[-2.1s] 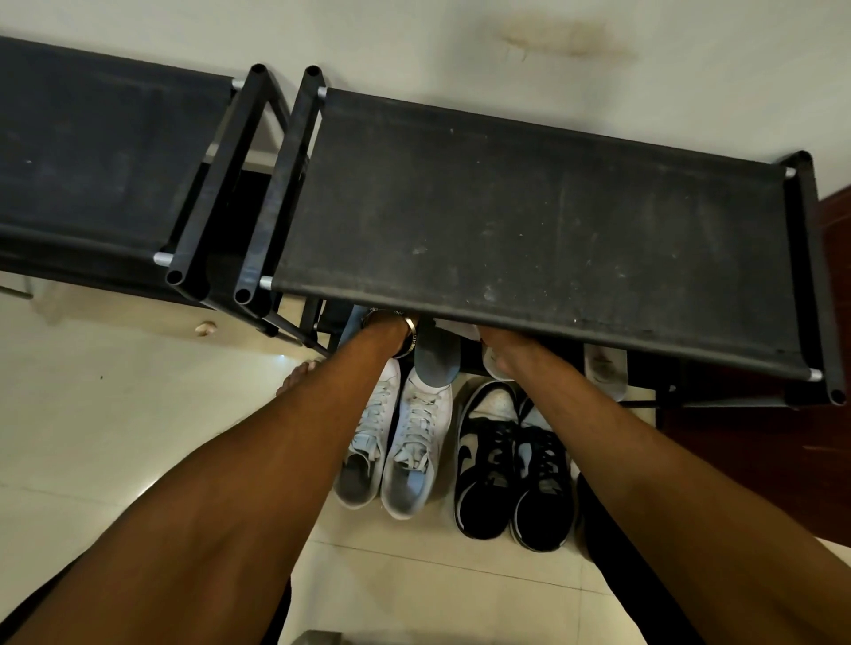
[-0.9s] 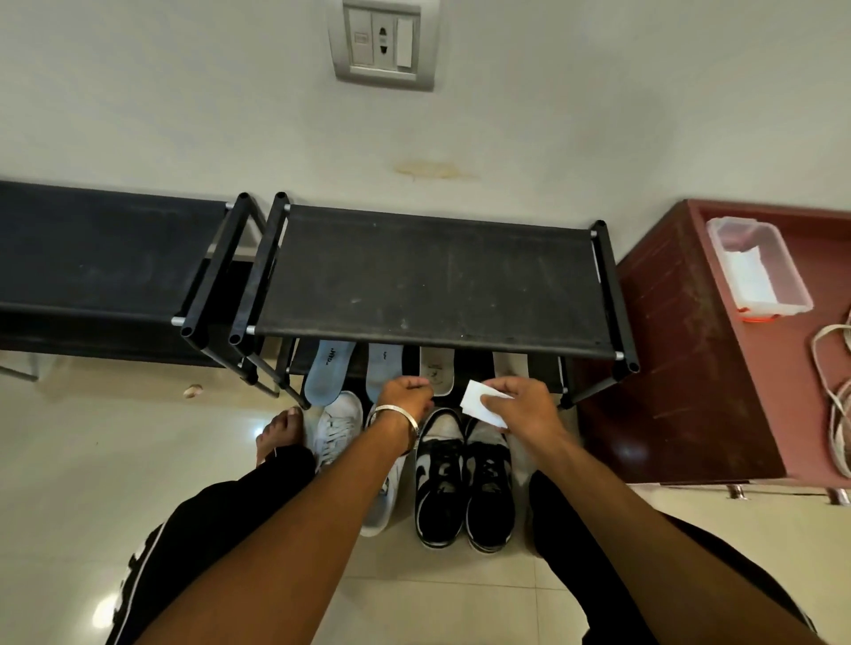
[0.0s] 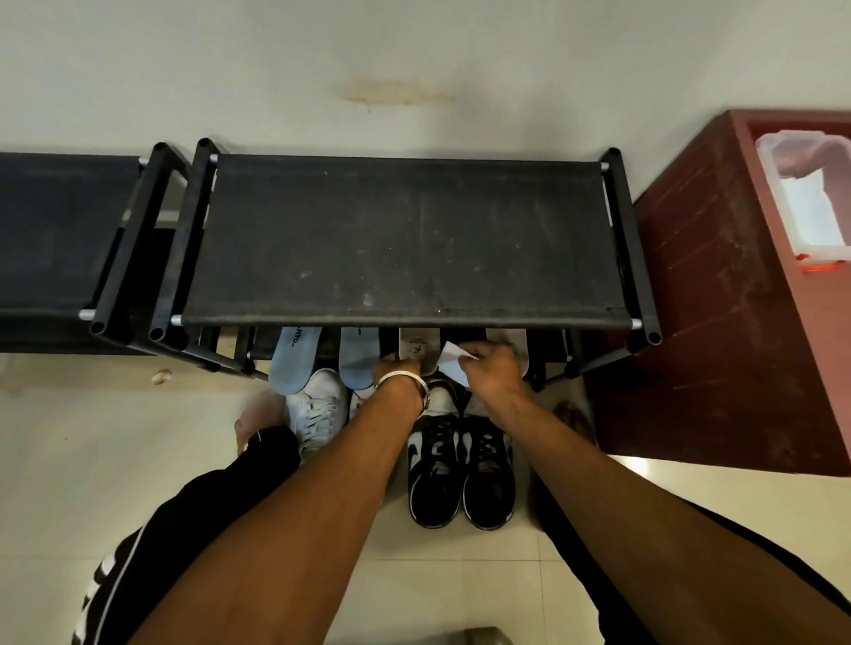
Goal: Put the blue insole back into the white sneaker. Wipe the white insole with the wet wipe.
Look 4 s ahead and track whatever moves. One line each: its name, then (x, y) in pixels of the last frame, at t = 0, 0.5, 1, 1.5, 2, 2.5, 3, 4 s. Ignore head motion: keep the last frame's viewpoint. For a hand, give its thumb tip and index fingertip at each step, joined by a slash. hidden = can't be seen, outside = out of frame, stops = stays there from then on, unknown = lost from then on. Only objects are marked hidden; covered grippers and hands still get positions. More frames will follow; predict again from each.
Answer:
white insole: (419, 343) (417, 372) (415, 468) (397, 451) (379, 257) (388, 208) (348, 297) (348, 317)
white wet wipe: (456, 363) (448, 395) (437, 490) (413, 475) (423, 259) (415, 217) (389, 259) (372, 192)
left hand: (417, 363)/(409, 356) (404, 429)/(408, 398) (376, 577)/(389, 493) (349, 577)/(374, 478) (352, 316)/(377, 273) (364, 257)/(392, 229) (322, 200)/(399, 232) (328, 212)/(399, 226)
right hand: (459, 360)/(457, 348) (459, 389)/(444, 379) (449, 484)/(429, 475) (424, 461)/(401, 453) (433, 247)/(423, 227) (423, 211)/(419, 191) (394, 249)/(379, 238) (383, 249)/(370, 197)

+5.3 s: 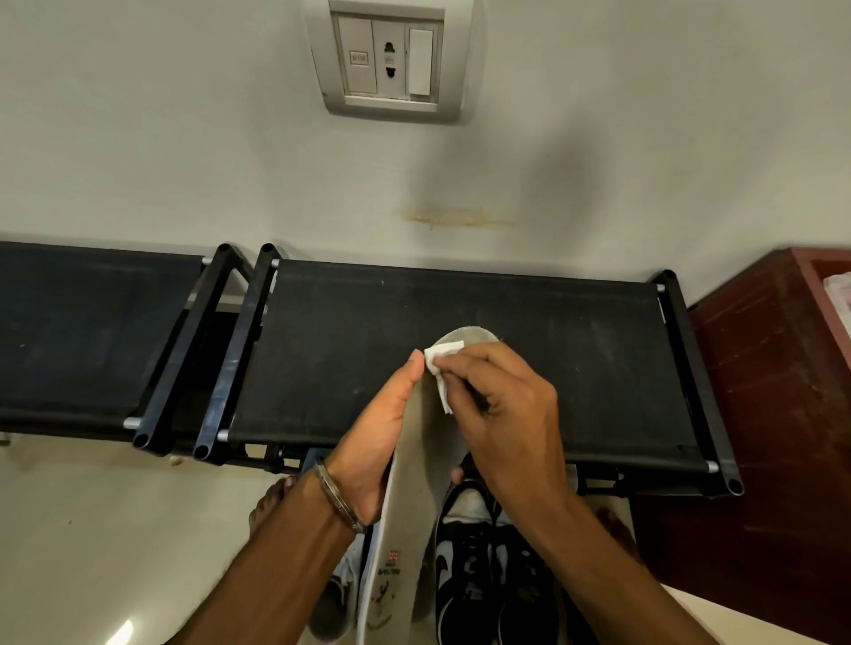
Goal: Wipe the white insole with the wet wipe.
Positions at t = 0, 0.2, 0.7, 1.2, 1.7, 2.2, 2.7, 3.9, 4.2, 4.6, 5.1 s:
white insole: (418, 479) (418, 480) (426, 475) (418, 477) (423, 483) (421, 477) (418, 468) (432, 488) (427, 483) (423, 477) (418, 470)
white wet wipe: (443, 364) (464, 350) (485, 338) (438, 363) (461, 348) (470, 343) (445, 371) (474, 343) (460, 344) (464, 341) (481, 344)
left hand: (428, 353)/(486, 380) (435, 356)/(490, 384) (435, 354)/(493, 391) (422, 351)/(488, 384) (424, 352)/(492, 386) (418, 351)/(488, 380) (407, 344)/(481, 373) (433, 358)/(495, 381) (429, 358)/(496, 385) (425, 352)/(490, 380) (423, 349)/(483, 379)
right hand: (454, 372)/(445, 357) (471, 360)/(462, 345) (489, 357)/(479, 344) (463, 376)/(450, 364) (470, 369)/(457, 358) (482, 364)/(472, 351) (469, 380)/(457, 367) (499, 359)/(487, 345) (480, 365)/(467, 351) (479, 364)/(468, 350) (469, 376)/(461, 363)

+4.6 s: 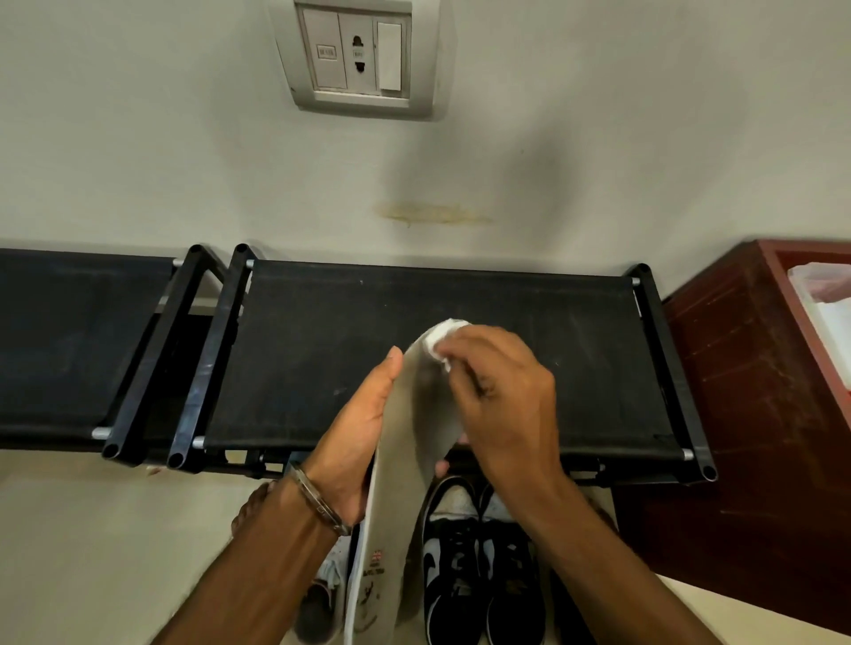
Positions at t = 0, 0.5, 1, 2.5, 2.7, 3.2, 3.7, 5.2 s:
white insole: (404, 476) (399, 469) (403, 467) (403, 473) (415, 465) (399, 459) (399, 462) (405, 442)
white wet wipe: (443, 338) (459, 340) (468, 343) (416, 359) (478, 332) (413, 378) (445, 375) (432, 378)
left hand: (404, 350)/(469, 376) (401, 348)/(463, 375) (398, 358)/(465, 372) (401, 346)/(476, 376) (402, 350)/(479, 385) (391, 340)/(462, 367) (390, 342)/(453, 363) (406, 354)/(456, 373)
right hand: (458, 361)/(446, 347) (448, 373)/(440, 360) (470, 355)/(465, 343) (438, 386)/(425, 369) (477, 360)/(467, 342) (430, 400)/(413, 389) (475, 393)/(456, 386) (447, 395)/(432, 386)

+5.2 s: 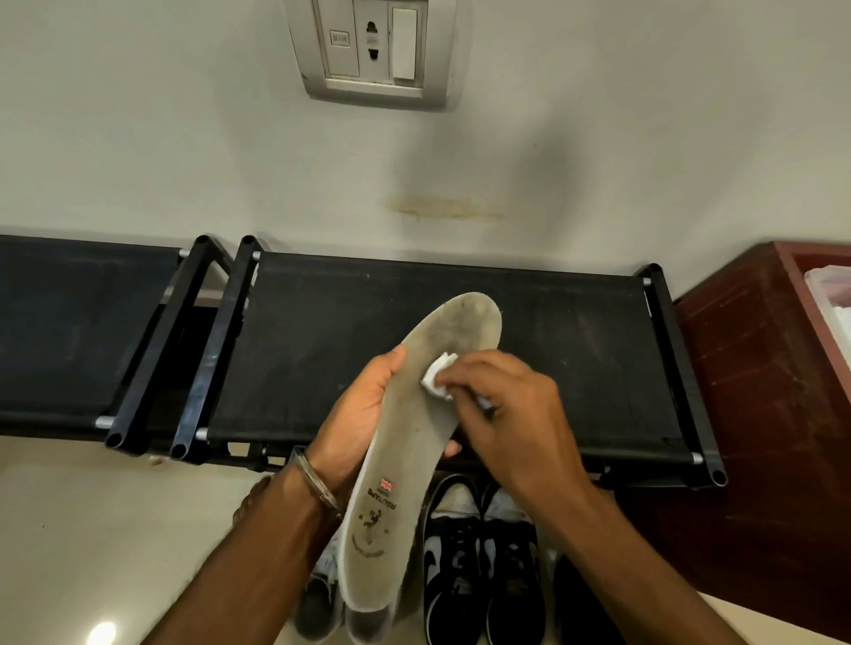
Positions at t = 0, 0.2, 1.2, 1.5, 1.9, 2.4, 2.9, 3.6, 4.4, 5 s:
white insole: (411, 439) (417, 448) (412, 442) (409, 438) (419, 445) (424, 450) (442, 457) (404, 414) (413, 407) (404, 414)
white wet wipe: (439, 375) (481, 352) (480, 344) (433, 355) (473, 334) (437, 348) (457, 342) (376, 400) (435, 360) (399, 389)
left hand: (413, 349)/(464, 370) (421, 351)/(473, 368) (415, 345)/(473, 363) (419, 340)/(482, 370) (418, 343)/(489, 371) (425, 346)/(496, 378) (426, 356)/(481, 376) (373, 328)/(448, 361) (389, 342)/(434, 357) (382, 347)/(424, 364)
right hand: (454, 392)/(439, 383) (495, 366)/(485, 355) (502, 354)/(487, 349) (463, 362)/(453, 347) (487, 353)/(477, 335) (458, 370)/(445, 356) (458, 368)/(448, 350) (394, 420)/(382, 406) (448, 383)/(439, 369) (416, 404)/(404, 393)

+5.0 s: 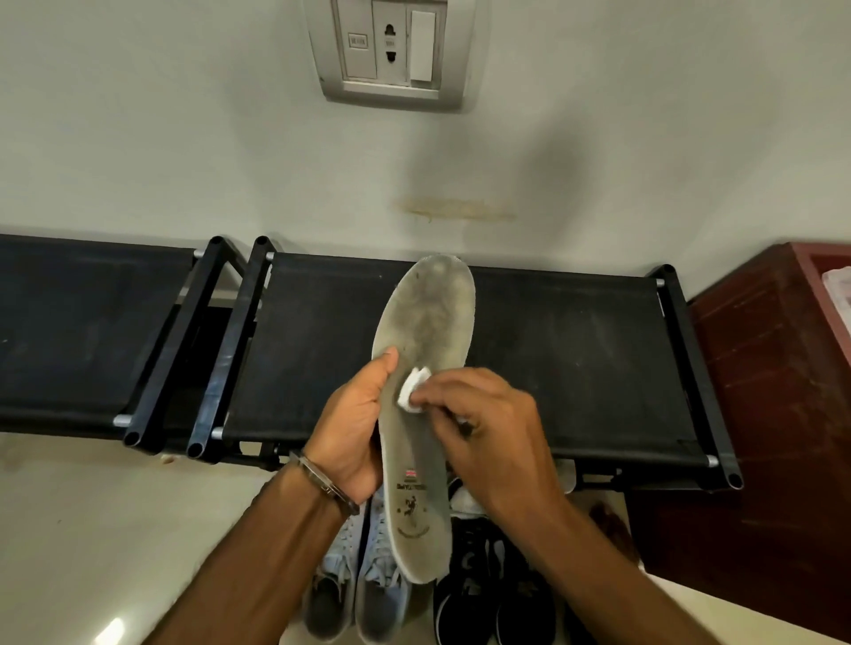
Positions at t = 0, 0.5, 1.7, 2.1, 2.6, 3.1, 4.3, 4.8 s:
white insole: (418, 415) (423, 414) (429, 405) (433, 412) (442, 432) (411, 388) (414, 366) (429, 384)
white wet wipe: (414, 390) (418, 384) (414, 368) (428, 349) (494, 322) (378, 408) (387, 400) (457, 355)
left hand: (397, 347)/(437, 365) (402, 352)/(448, 370) (416, 345)/(467, 368) (425, 357)/(479, 378) (435, 361)/(484, 384) (373, 335)/(445, 358) (386, 341)/(440, 355) (408, 353)/(450, 362)
right hand: (431, 404)/(419, 393) (429, 407)/(415, 395) (439, 378)/(429, 368) (459, 358)/(448, 344) (508, 339)/(495, 323) (391, 424)/(378, 413) (416, 411)/(403, 395) (470, 373)/(457, 359)

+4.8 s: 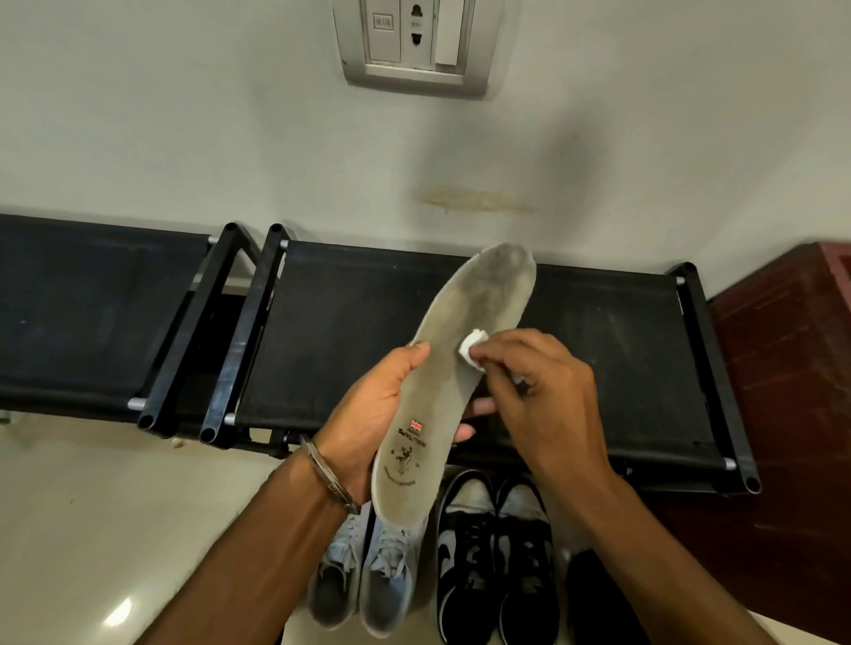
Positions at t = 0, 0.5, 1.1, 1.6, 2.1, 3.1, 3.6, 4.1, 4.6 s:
white insole: (444, 376) (442, 382) (440, 375) (446, 383) (464, 400) (467, 409) (434, 359) (472, 362) (443, 321)
white wet wipe: (473, 348) (454, 379) (472, 362) (477, 345) (488, 335) (494, 334) (403, 406) (464, 350) (403, 409)
left hand: (425, 344)/(466, 355) (425, 347)/(478, 362) (410, 347)/(455, 366) (422, 351)/(471, 365) (443, 343)/(500, 374) (456, 352)/(504, 386) (393, 321)/(468, 350) (453, 355)/(492, 356) (405, 328)/(464, 334)
right hand: (487, 367)/(473, 352) (469, 397)/(450, 397) (496, 371)/(472, 372) (492, 362)/(477, 350) (493, 351)/(489, 330) (501, 357)/(489, 335) (417, 415)/(400, 398) (475, 369)/(466, 351) (416, 420)/(403, 405)

